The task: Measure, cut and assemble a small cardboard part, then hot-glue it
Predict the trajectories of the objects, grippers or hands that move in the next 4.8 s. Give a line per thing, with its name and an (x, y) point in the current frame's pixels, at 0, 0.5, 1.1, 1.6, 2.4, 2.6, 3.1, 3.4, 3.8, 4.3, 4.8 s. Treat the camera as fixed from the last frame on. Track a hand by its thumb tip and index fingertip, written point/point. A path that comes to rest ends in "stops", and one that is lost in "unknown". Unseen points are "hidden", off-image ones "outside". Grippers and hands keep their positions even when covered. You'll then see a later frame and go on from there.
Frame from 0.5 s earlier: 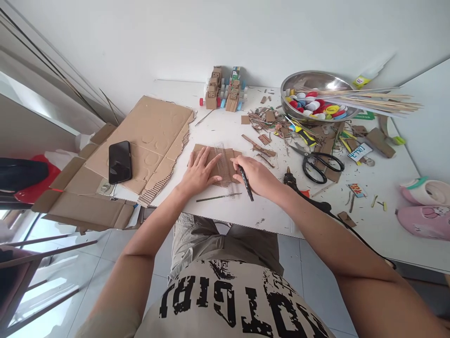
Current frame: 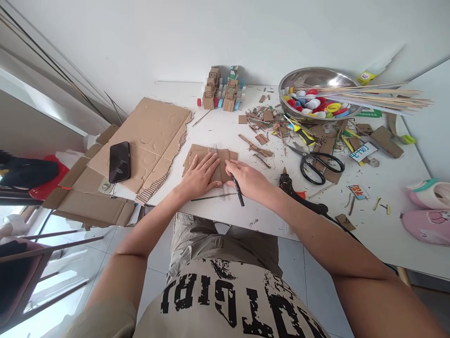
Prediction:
black marker pen: (237, 186) (236, 187) (237, 187) (237, 188) (237, 187) (237, 187) (239, 186) (248, 144) (238, 148) (236, 147) (235, 150)
right hand: (226, 179)/(221, 178) (225, 180)/(220, 177) (225, 179)/(219, 176) (226, 179)/(219, 177) (226, 179)/(218, 172) (226, 179)/(218, 174) (221, 179)/(224, 177) (220, 139)/(226, 154) (221, 152)/(223, 150) (221, 153)/(223, 151) (222, 156)/(223, 155)

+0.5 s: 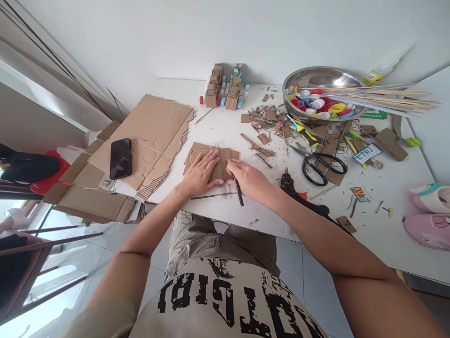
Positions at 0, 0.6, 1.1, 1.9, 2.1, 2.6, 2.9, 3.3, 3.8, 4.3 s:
black marker pen: (237, 186) (237, 186) (238, 187) (238, 186) (238, 186) (239, 185) (250, 143) (240, 146) (238, 146) (236, 148)
right hand: (226, 178)/(221, 176) (225, 178)/(220, 174) (227, 178)/(220, 175) (227, 177)/(218, 171) (227, 177)/(218, 172) (221, 178)/(225, 176) (222, 137)/(227, 152) (222, 150)/(225, 148) (223, 151)/(224, 149) (223, 155)/(224, 153)

